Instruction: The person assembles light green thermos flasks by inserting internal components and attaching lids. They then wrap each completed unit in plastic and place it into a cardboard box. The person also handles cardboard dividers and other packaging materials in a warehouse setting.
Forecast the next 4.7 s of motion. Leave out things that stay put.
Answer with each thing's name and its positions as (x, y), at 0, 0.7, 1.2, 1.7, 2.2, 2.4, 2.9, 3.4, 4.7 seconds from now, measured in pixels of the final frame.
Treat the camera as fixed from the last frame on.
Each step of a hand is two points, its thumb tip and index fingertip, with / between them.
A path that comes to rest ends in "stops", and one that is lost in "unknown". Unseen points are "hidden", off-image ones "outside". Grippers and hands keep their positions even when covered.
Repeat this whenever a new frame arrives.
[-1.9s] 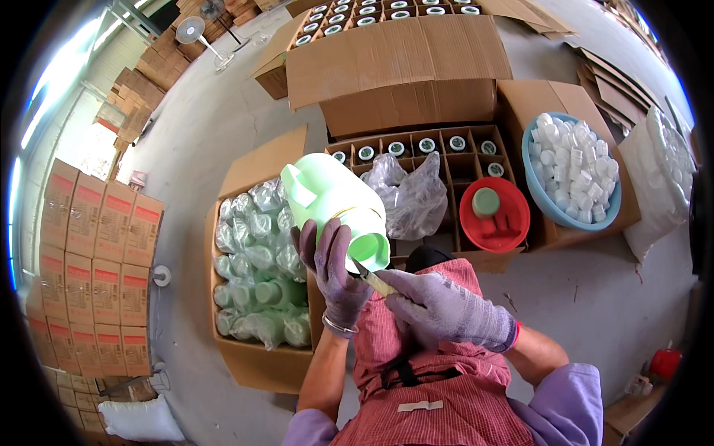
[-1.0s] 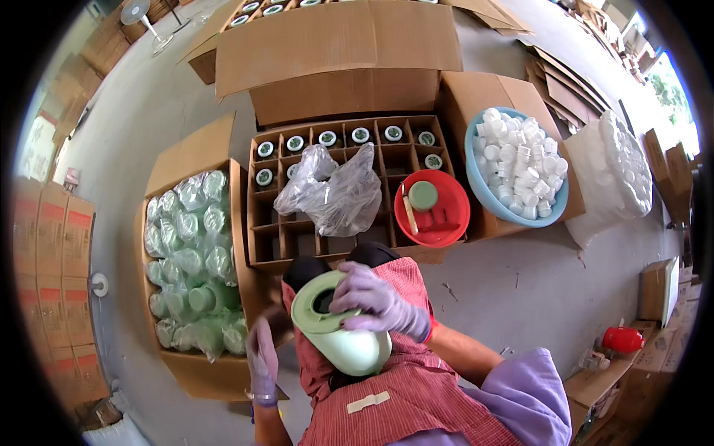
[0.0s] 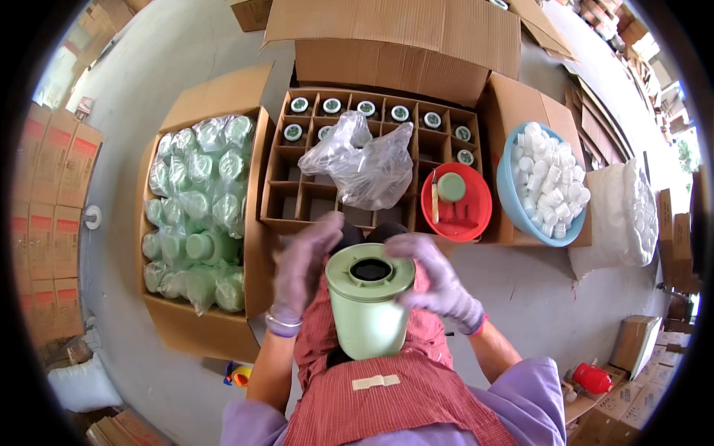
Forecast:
light green thermos shell: (370, 307) (365, 307) (363, 307) (366, 280) (371, 268) (363, 271) stops
green thermos base cap: (370, 271) (334, 180) (381, 183) stops
silver glass flask liner: (464, 157) (464, 157) (464, 157) (467, 151) (470, 145) (456, 120) (349, 174) (345, 190) (334, 202)
left hand: (304, 254)/(329, 233) (332, 204)/(339, 177) (375, 250)/(384, 222) (377, 235)/(381, 213) (377, 238)/(382, 216) (369, 203)/(371, 185) (289, 176)/(338, 160) (296, 204)/(326, 172) (302, 212)/(335, 180)
right hand: (407, 284)/(407, 243) (358, 210)/(352, 173) (376, 190)/(384, 171) (463, 163)/(466, 157) (462, 140)/(467, 131) (458, 126)/(463, 105) (381, 191)/(382, 143) (380, 178)/(395, 124) (368, 210)/(361, 175)

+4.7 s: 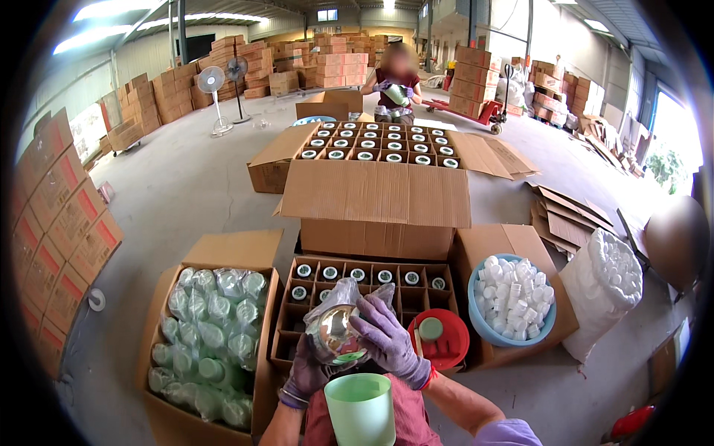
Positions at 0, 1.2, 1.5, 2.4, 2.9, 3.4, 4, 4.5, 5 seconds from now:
light green thermos shell: (360, 410) (361, 423) (341, 430) (309, 408) (355, 412) (360, 420) (360, 420) (364, 429) (396, 438)
green thermos base cap: (374, 334) (374, 334) (374, 334) (374, 334) (374, 334) (369, 327) (358, 376) (361, 398) (439, 418)
silver glass flask liner: (337, 333) (308, 359) (292, 384) (336, 395) (352, 393) (358, 401) (358, 401) hidden hidden
left hand: (315, 342)/(337, 325) (285, 343)/(301, 326) (284, 395)/(286, 364) (301, 430)/(299, 418) (355, 394)/(342, 381) (347, 346)/(344, 336) (354, 397)/(360, 371) (361, 411)/(363, 390) (366, 415)/(372, 416)
right hand: (359, 340)/(353, 317) (369, 412)/(380, 373) (378, 444)/(376, 403) (330, 416)/(332, 361) (390, 406)/(396, 403) (377, 340)/(368, 321) (386, 348)/(381, 352) (357, 386)/(350, 379) (431, 415)/(438, 406)

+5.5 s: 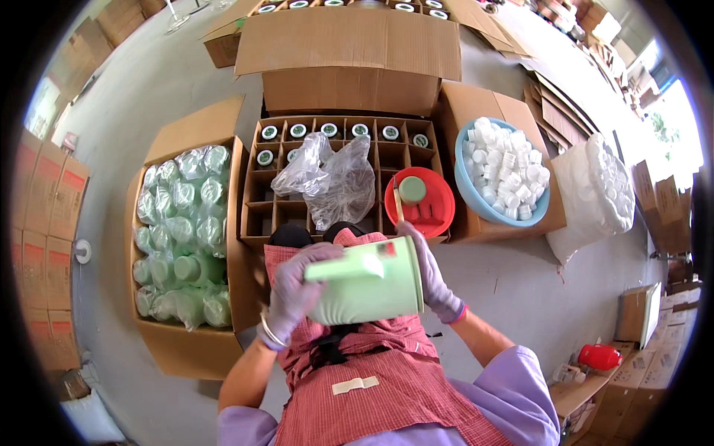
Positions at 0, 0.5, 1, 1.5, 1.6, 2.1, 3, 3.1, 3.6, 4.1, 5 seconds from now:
light green thermos shell: (363, 283) (365, 274) (346, 270) (305, 265) (308, 265) (294, 262) (286, 265) (292, 265) (312, 284) (326, 287) (336, 296)
green thermos base cap: (415, 274) (420, 269) (398, 263) (357, 251) (364, 248) (332, 241) (322, 255) (331, 254) (350, 249) (347, 244) (340, 285)
red-handled tightening tool: (427, 222) (427, 222) (427, 222) (427, 222) (427, 222) (425, 222) (333, 254) (345, 255) (417, 207) (435, 225) (435, 225)
left hand: (334, 279)/(342, 262) (341, 269)/(351, 260) (313, 261)/(321, 247) (270, 243)/(271, 236) (269, 245)/(270, 238) (244, 249)/(245, 241) (270, 227)/(279, 236) (270, 233)/(278, 234) (276, 256)/(273, 242) (295, 268)/(306, 256) (327, 322)/(327, 308)
right hand: (412, 254)/(402, 230) (407, 233)/(384, 226) (397, 235)/(375, 218) (343, 261)/(340, 216) (343, 262)/(338, 221) (424, 226)/(424, 218) (354, 258)/(344, 250) (346, 255)/(342, 244) (407, 218)/(411, 214) (388, 253)/(369, 208) (339, 305)/(309, 277)

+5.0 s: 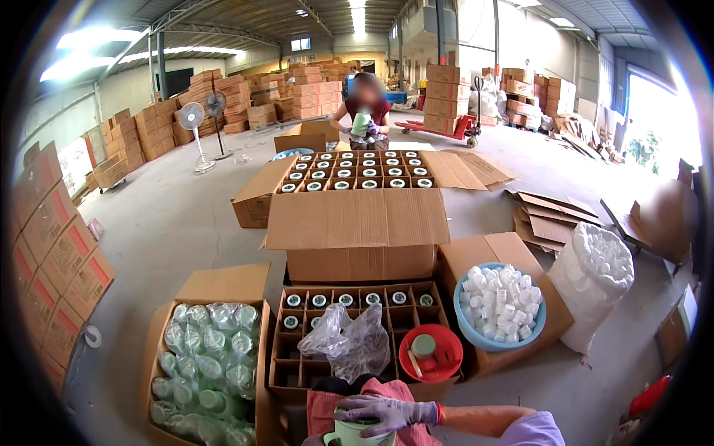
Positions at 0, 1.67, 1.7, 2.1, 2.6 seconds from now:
light green thermos shell: (359, 432) hidden hidden (367, 444) outside
green thermos base cap: (364, 416) hidden hidden (375, 427) (375, 427)
right hand: (362, 435)/(336, 415) outside/(346, 427) stops

